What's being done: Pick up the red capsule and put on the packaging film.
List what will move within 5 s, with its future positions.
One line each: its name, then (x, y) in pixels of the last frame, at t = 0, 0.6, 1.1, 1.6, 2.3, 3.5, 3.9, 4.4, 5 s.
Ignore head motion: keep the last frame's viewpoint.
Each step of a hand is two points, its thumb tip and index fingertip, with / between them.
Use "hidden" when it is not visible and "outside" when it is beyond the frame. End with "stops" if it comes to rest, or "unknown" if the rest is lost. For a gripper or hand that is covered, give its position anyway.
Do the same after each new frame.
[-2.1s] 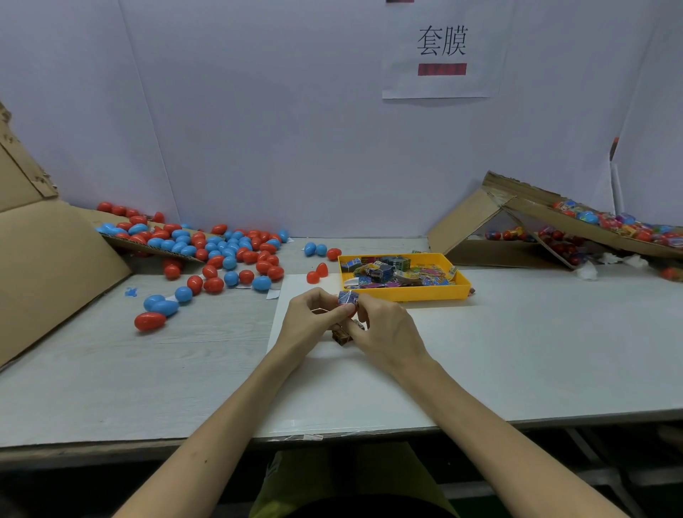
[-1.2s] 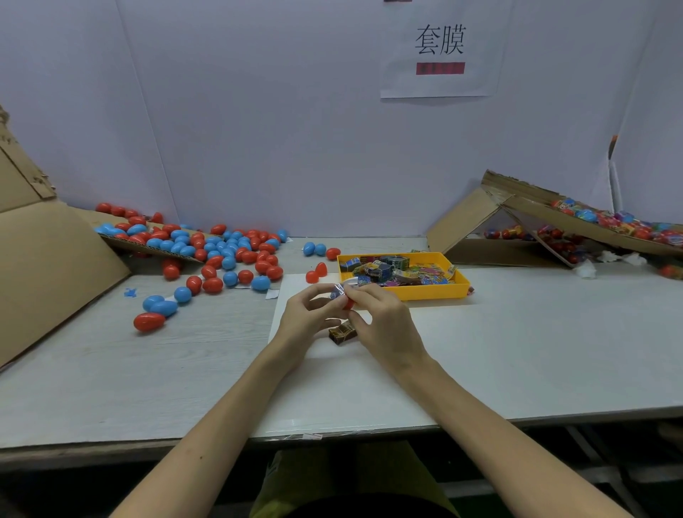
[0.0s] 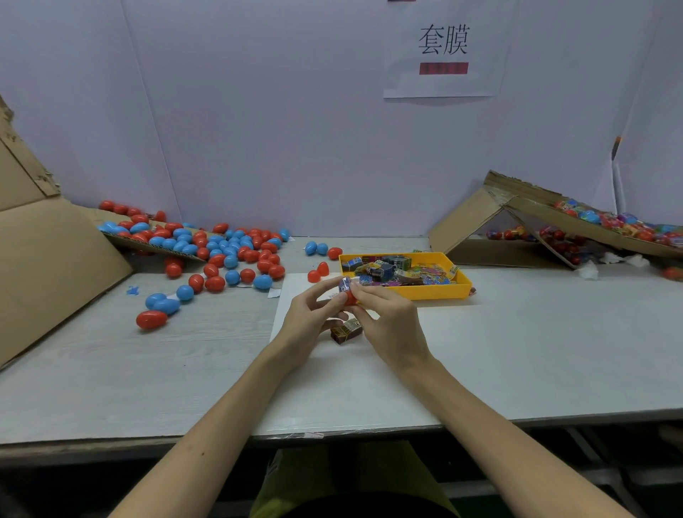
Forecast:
purple printed film sleeve: (347, 285) (346, 285) (345, 284) (343, 284) (344, 283) (345, 297) stops
left hand: (348, 293)/(347, 276) (350, 296)/(349, 271) (346, 293)/(352, 275) (346, 288)/(354, 276) (340, 287)/(349, 278) (341, 286)/(339, 293) (342, 291)/(333, 300) (342, 293)/(332, 302) (340, 293)/(346, 287)

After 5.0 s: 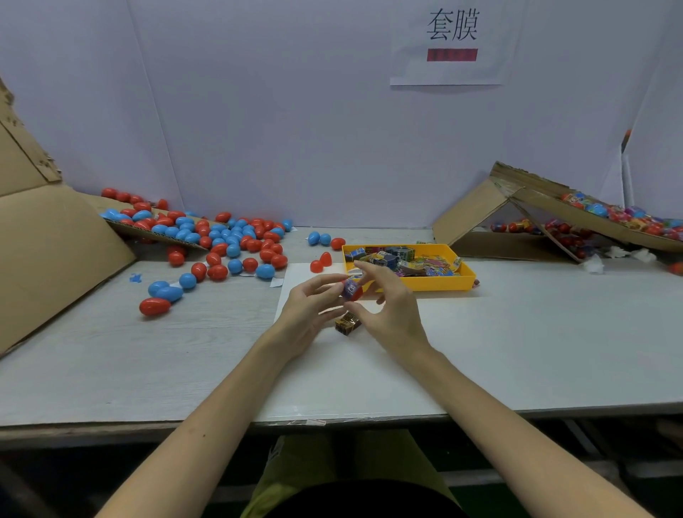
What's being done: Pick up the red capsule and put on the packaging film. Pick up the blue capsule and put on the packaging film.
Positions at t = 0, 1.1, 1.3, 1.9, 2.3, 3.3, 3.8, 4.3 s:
red plastic capsule: (353, 290) (351, 293) (350, 291) (382, 250) hidden hidden hidden hidden
purple printed film sleeve: (351, 289) (347, 290) (347, 289) (386, 253) hidden hidden hidden hidden
yellow-green printed film sleeve: (348, 320) (348, 320) (348, 320) (357, 315) (361, 314) (359, 313) (368, 291) (351, 292)
left hand: (344, 283)/(349, 277) (342, 286)/(347, 278) (342, 281)/(346, 277) (364, 322)/(361, 293) (367, 324)/(364, 297) (362, 324)/(361, 299) (371, 308)/(358, 288) (346, 298)/(351, 289)
right hand: (343, 301)/(353, 264) (348, 298)/(351, 277) (345, 300)/(347, 272) (390, 255)/(382, 252) (445, 222)/(433, 230) (359, 303)/(360, 295) (371, 283)/(374, 276) (358, 296)/(357, 282)

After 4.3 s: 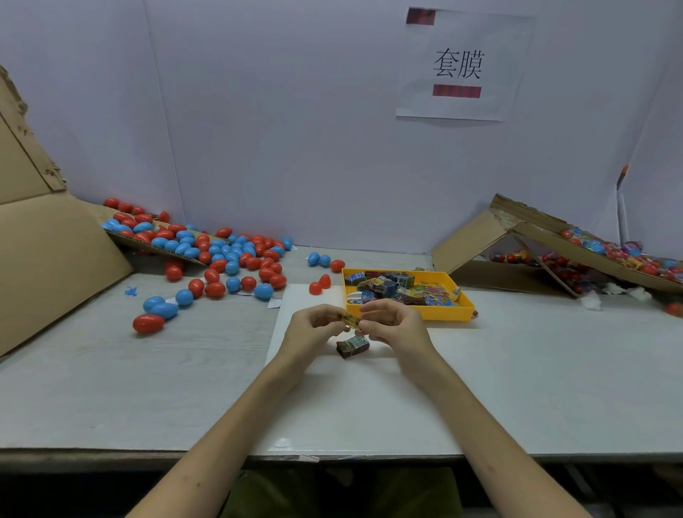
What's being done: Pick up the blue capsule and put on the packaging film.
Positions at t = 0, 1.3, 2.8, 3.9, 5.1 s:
blue plastic capsule: (264, 292) (264, 292) (264, 292) (340, 291) (352, 304)
yellow-green printed film sleeve: (351, 320) (351, 323) (366, 313) (368, 293) (368, 301)
left hand: (344, 324)/(351, 316) (345, 323)/(345, 327) (323, 303)/(325, 297) (332, 282)/(339, 279) (356, 308)/(354, 291)
right hand: (357, 324)/(357, 309) (356, 318)/(356, 320) (367, 308)/(364, 302) (376, 306)/(365, 284) (371, 300)/(366, 295)

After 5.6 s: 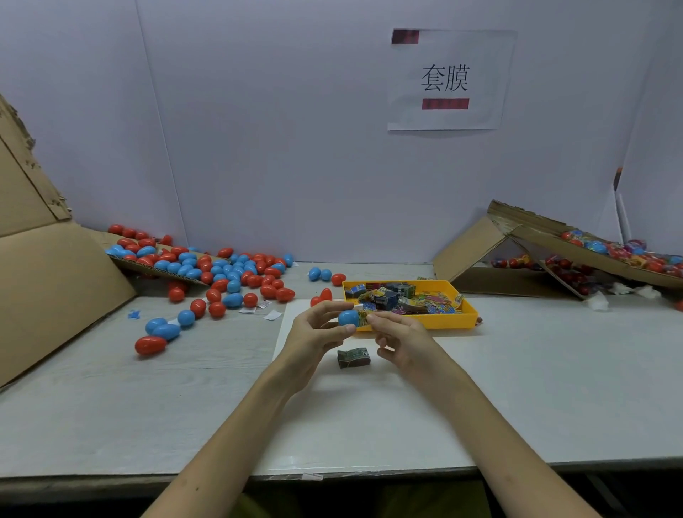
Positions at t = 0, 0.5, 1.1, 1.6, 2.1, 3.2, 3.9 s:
yellow-green printed film sleeve: (363, 316) (359, 322) (363, 327) (352, 307) (349, 303) stops
left hand: (357, 326)/(355, 306) (361, 331)/(356, 312) (363, 331)/(357, 321) (347, 312)/(343, 312) (343, 308)/(348, 306) (343, 303)/(359, 304) (344, 307)/(361, 306)
right hand: (363, 317)/(361, 318) (360, 321)/(356, 323) (362, 320)/(363, 322) (374, 310)/(374, 313) (347, 327)/(355, 303) (354, 326)/(359, 303) (354, 326)/(361, 304)

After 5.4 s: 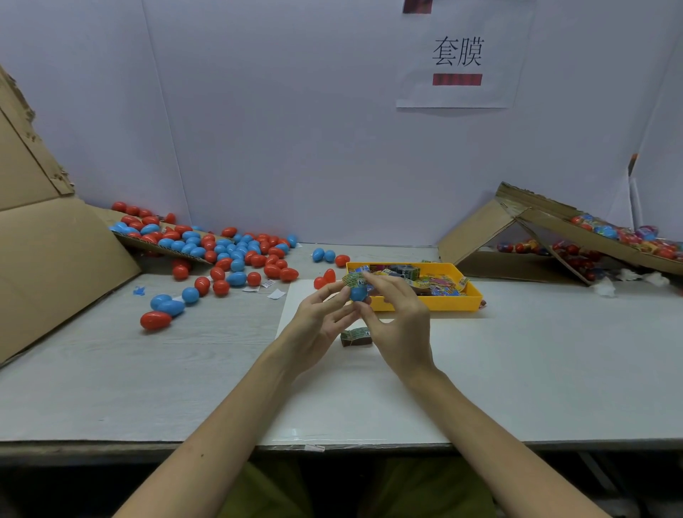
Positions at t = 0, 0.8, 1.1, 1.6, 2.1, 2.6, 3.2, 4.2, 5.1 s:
blue plastic capsule: (359, 292) (358, 293) (356, 296) (356, 296) (340, 299) (359, 295) (355, 295) (354, 300) (347, 285)
yellow-green printed film sleeve: (354, 281) (354, 282) (351, 285) (353, 288) (344, 290) (354, 290) (351, 286) (355, 291) (343, 280)
left hand: (352, 286)/(357, 280) (354, 292)/(365, 284) (351, 284)/(367, 282) (357, 291)/(368, 288) (335, 291)/(356, 296) (352, 289)/(365, 282) (346, 284)/(359, 282) (351, 281)/(363, 286) (352, 289)/(355, 267)
right hand: (359, 301)/(366, 272) (356, 304)/(365, 277) (354, 310)/(363, 283) (360, 305)/(366, 286) (370, 291)/(367, 276) (357, 305)/(359, 279) (356, 304)/(364, 285) (364, 297)/(365, 297) (368, 294)/(368, 296)

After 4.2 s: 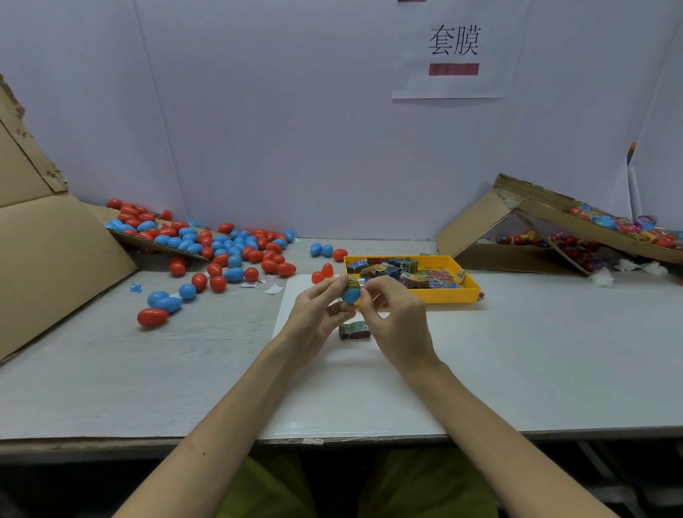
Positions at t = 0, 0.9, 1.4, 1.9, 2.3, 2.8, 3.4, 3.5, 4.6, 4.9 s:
blue plastic capsule: (351, 294) (344, 279) (353, 287) (359, 294) (360, 296) (358, 286) stops
yellow-green printed film sleeve: (352, 284) (340, 274) (351, 282) (356, 288) (358, 290) (358, 282) (360, 285) stops
left hand: (348, 274)/(360, 279) (349, 283)/(351, 261) (360, 292)/(362, 265) (367, 300)/(366, 273) (366, 300)/(366, 279) (363, 292)/(360, 270) (358, 292)/(359, 282) (355, 289)/(358, 278) (359, 286)/(362, 277) (357, 291)/(360, 281)
right hand: (361, 291)/(363, 290) (365, 287)/(365, 289) (367, 289)/(367, 284) (369, 297)/(372, 295) (368, 299)/(373, 298) (381, 279)/(378, 275) (368, 281)/(367, 267) (366, 282)/(366, 264) (368, 286)/(363, 280) (366, 287)/(359, 282)

